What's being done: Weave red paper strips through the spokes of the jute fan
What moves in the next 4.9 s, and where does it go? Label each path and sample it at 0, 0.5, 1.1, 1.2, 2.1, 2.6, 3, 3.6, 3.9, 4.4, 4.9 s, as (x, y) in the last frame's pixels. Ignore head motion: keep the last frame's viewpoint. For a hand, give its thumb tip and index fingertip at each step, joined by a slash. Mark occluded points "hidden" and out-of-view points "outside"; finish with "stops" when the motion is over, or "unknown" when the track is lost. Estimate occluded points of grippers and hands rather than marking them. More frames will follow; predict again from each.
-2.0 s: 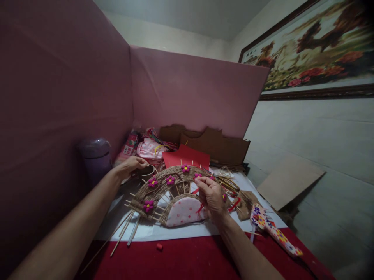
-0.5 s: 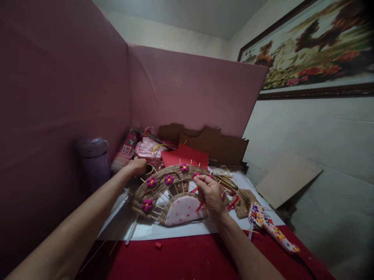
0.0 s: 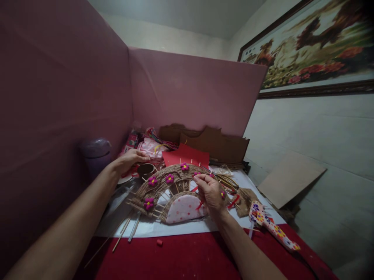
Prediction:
thin brown twine strand: (193, 178) (193, 178) (192, 180) (191, 181) stops
left hand: (152, 160)/(151, 163) (173, 165)/(171, 164) (187, 186)/(185, 182) (186, 187)/(185, 183) (186, 184)/(184, 181) (185, 184)/(182, 180) (184, 185)/(182, 180) (183, 186)/(183, 180) (184, 188)/(185, 180) stops
right hand: (195, 177)/(196, 179) (195, 177)/(196, 180) (195, 180)/(194, 182) (194, 181)/(194, 183) (191, 184)/(190, 186) stops

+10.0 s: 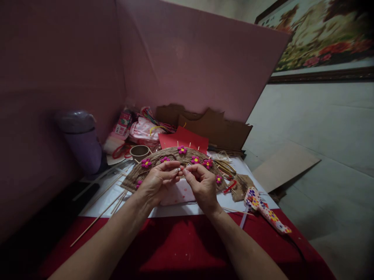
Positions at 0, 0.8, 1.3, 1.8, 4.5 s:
left hand: (178, 171)/(178, 164) (140, 149)/(142, 149) (149, 155)/(144, 159) (150, 152)/(147, 157) (142, 153)/(143, 153)

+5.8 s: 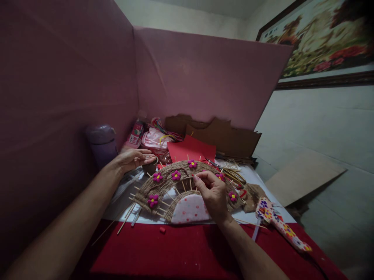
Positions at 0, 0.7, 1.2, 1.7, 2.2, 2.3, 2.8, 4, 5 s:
handful of small pearl beads: hidden hidden hidden hidden hidden hidden hidden (183, 174) (185, 186)
left hand: (145, 160)/(152, 151) (145, 159)/(152, 150) (146, 158)/(152, 151) (151, 163)/(154, 162) (161, 148)/(163, 148) (160, 152)/(161, 153) (151, 156)/(151, 152) (179, 171)/(187, 166) (183, 191)/(188, 176)

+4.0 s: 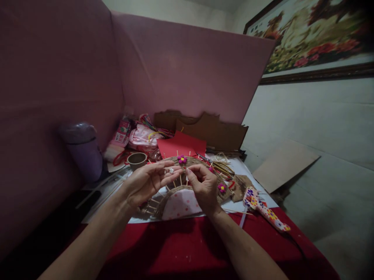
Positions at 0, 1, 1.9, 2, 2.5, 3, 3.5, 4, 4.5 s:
thin brown twine strand: (185, 168) (177, 171) stops
handful of small pearl beads: (171, 171) (174, 183) (169, 185) (169, 185) (169, 186) (171, 186) (168, 185) stops
left hand: (167, 168)/(175, 162) (171, 187)/(176, 172) (173, 190)/(176, 174) (172, 189)/(176, 174) (170, 191)/(178, 173) (172, 184)/(177, 172) (174, 190)/(177, 175) (172, 190)/(177, 175) (172, 191)/(179, 173)
right hand: (186, 170)/(186, 173) (181, 178)/(180, 179) stops

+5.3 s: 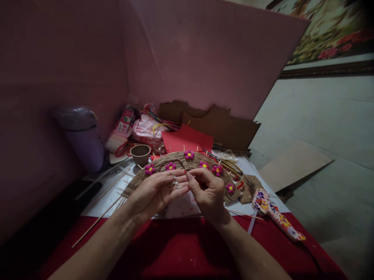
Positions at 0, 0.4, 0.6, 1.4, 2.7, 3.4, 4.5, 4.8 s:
thin brown twine strand: (183, 168) (184, 169) (184, 169) (184, 169) (184, 170) (184, 171) (181, 176) (180, 178)
left hand: (178, 180)/(186, 171) (177, 183)/(185, 170) (177, 189)/(186, 170) (179, 182)/(186, 172) (177, 181)/(185, 170) (179, 180)/(181, 177) (177, 178)/(176, 180) (177, 181)/(177, 180)
right hand: (189, 177)/(187, 177) (188, 178)/(186, 177) (188, 178)/(186, 177) (188, 178)/(186, 177) (188, 178)/(186, 178) (188, 178)/(187, 178) (184, 182)/(182, 183) (182, 184)/(180, 185)

